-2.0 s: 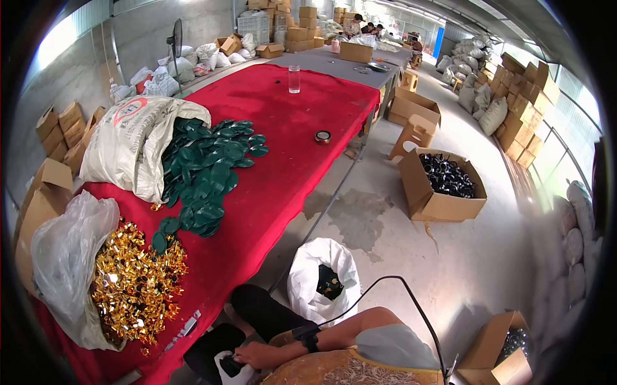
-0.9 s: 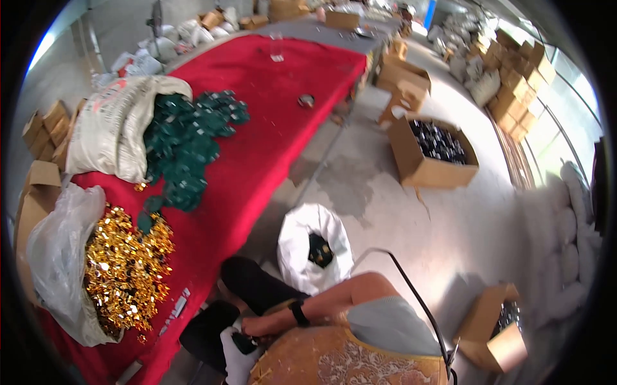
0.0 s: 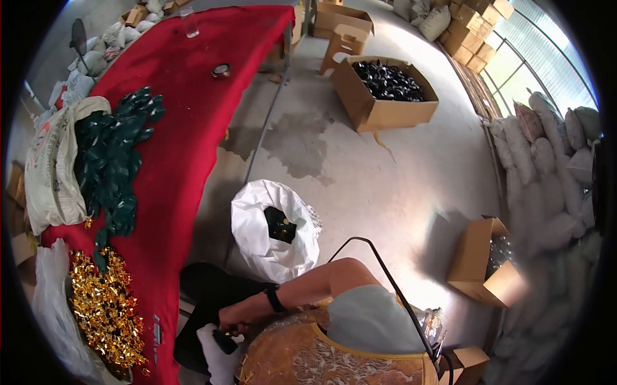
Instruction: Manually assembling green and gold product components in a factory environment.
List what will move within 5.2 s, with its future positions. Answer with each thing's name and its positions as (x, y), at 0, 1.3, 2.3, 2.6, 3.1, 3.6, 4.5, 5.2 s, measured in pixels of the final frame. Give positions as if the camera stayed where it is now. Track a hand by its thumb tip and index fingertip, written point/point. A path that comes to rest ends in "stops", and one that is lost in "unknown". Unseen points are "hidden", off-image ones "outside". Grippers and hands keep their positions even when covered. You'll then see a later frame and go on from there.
stack of green plastic discs: (226, 342) (216, 348) (221, 354) (222, 359) (232, 344) (218, 355) (229, 342) (219, 355)
left hand: (244, 341)/(216, 326) (218, 349)/(207, 337) (220, 354)/(218, 339) (216, 360)/(216, 342) (244, 348)/(216, 339) (212, 352)/(214, 341) (242, 345)/(214, 340) (231, 355)/(217, 346)
right hand: (225, 330)/(235, 333) (228, 341)/(213, 334) (225, 352)/(212, 342) (223, 358)/(218, 342) (221, 330)/(238, 335) (218, 353)/(215, 339) (226, 332)/(236, 336) (216, 343)/(219, 341)

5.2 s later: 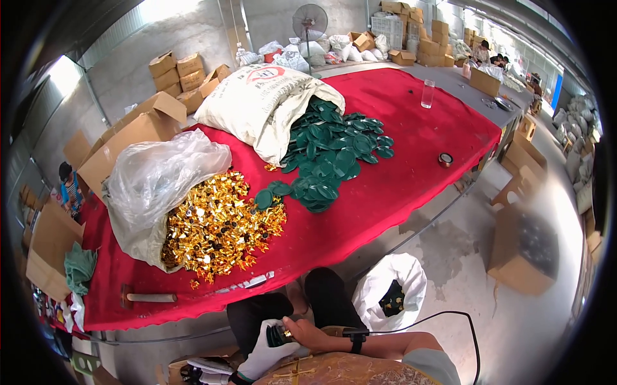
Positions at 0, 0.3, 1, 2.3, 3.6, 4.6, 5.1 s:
stack of green plastic discs: (276, 335) (282, 332) (279, 336) (291, 341) (278, 350) (281, 350) (286, 351)
left hand: (293, 343)/(287, 329) (298, 341)/(288, 322) (298, 346)/(288, 327) (301, 347)/(290, 328) (300, 362)/(287, 336) (302, 362)/(286, 337) (296, 354)/(287, 337)
right hand: (282, 327)/(282, 327) (288, 320)/(291, 335) (283, 331)/(288, 333) (294, 334)/(298, 340) (285, 343)/(297, 342) (283, 344)/(291, 342) (288, 336)/(291, 341)

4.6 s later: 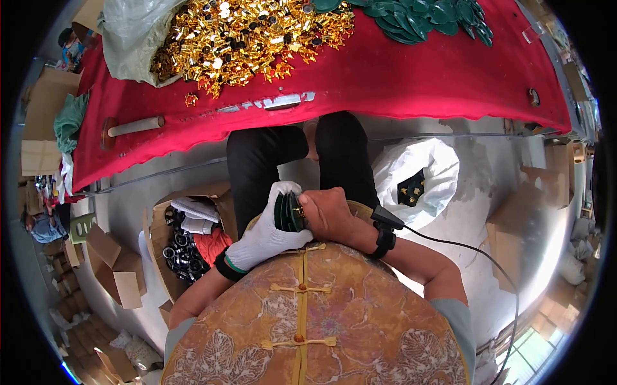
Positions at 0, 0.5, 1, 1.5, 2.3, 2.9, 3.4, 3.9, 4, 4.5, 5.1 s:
stack of green plastic discs: (288, 213) (292, 212) (315, 224) (319, 213) (265, 194) (263, 193) (279, 202) (279, 204) (279, 203) (278, 207) (283, 204)
handful of gold fittings: hidden hidden hidden hidden (326, 47) (289, 186) (298, 198) (295, 203) (294, 203) (298, 207) hidden
left hand: (309, 238)/(300, 195) (302, 221)/(301, 195) (317, 220)/(328, 209) (335, 232)/(334, 193) (280, 204)/(277, 183) (294, 217)/(272, 165) (308, 226)/(282, 174) (307, 221)/(290, 183) (306, 218)/(289, 182) (303, 230)/(291, 183) (299, 216)/(293, 189)
right hand: (294, 206)/(304, 204) (300, 192)/(299, 198) (322, 199)/(317, 214) (349, 212)/(346, 200) (329, 58)/(323, 43) (298, 189)/(281, 176) (300, 206)/(287, 189) (308, 209)/(285, 196) (308, 209)/(286, 195) (296, 216)/(294, 194) (296, 200)/(290, 197)

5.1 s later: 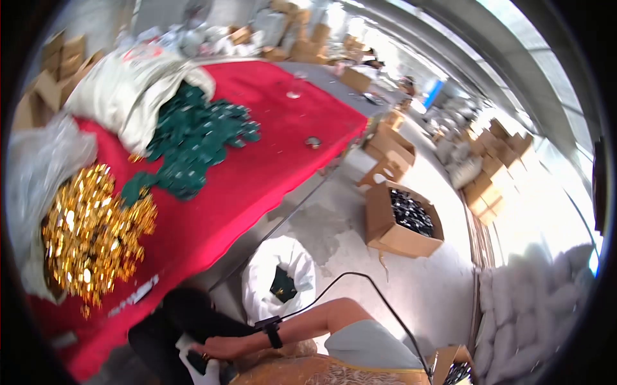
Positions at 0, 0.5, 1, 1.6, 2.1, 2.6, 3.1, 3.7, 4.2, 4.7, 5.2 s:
left hand: (212, 362)/(194, 347) (199, 359)/(199, 345) (180, 356)/(203, 348) (199, 355)/(190, 344) (181, 357)/(198, 351) (182, 355)/(198, 350) (186, 354)/(201, 346) (185, 359)/(201, 350) (203, 352)/(194, 344) (214, 367)/(200, 346) (192, 351)/(193, 341)
right hand: (203, 353)/(199, 354) (209, 368)/(202, 358) (211, 367)/(204, 354) (211, 364)/(202, 358) (202, 368)/(206, 356) (192, 360)/(194, 348) (191, 361)/(195, 355) (201, 372)/(198, 357) (191, 351)/(194, 350) (200, 364)/(205, 358) (191, 342)/(194, 342)

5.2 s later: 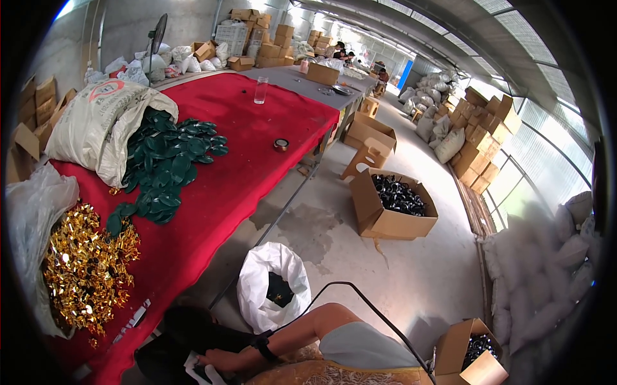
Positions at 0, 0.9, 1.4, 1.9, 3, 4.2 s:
stack of green plastic discs: hidden hidden hidden hidden (214, 382) (218, 366)
handful of gold fittings: hidden hidden hidden hidden (218, 376) (224, 358)
left hand: (196, 368)/(197, 359) (190, 376)/(211, 377) (191, 373)/(191, 363) (197, 365)/(208, 360) (197, 379)/(202, 367) (229, 361)/(204, 351)
right hand: (198, 361)/(202, 361) outside/(212, 383) (205, 370)/(192, 365) (203, 363)/(208, 354) (201, 374)/(214, 366) (222, 361)/(206, 348)

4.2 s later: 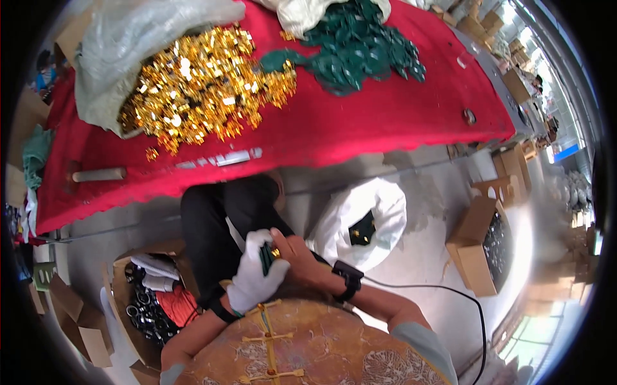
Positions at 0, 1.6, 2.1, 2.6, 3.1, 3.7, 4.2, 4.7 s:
stack of green plastic discs: (266, 258) (258, 226) (249, 224) (247, 223) (248, 194) (244, 206) (217, 220) (216, 221)
bunch of green plastic discs: (337, 77) (337, 77) (337, 77) (285, 95) (264, 123) (223, 201) hidden hidden
left hand: (285, 263)/(272, 237) (242, 205)/(269, 206) (238, 211)/(249, 201) (233, 208)/(248, 201) (232, 175)/(250, 168) (229, 192)/(245, 177) (217, 218)/(220, 196) (237, 241)/(220, 198)
right hand: (270, 253)/(268, 231) (297, 172)/(296, 142) (293, 147)/(299, 116) (309, 127)/(302, 103) (293, 138)/(289, 123) (255, 217)/(238, 186) (257, 138)/(260, 118) (249, 205)/(239, 204)

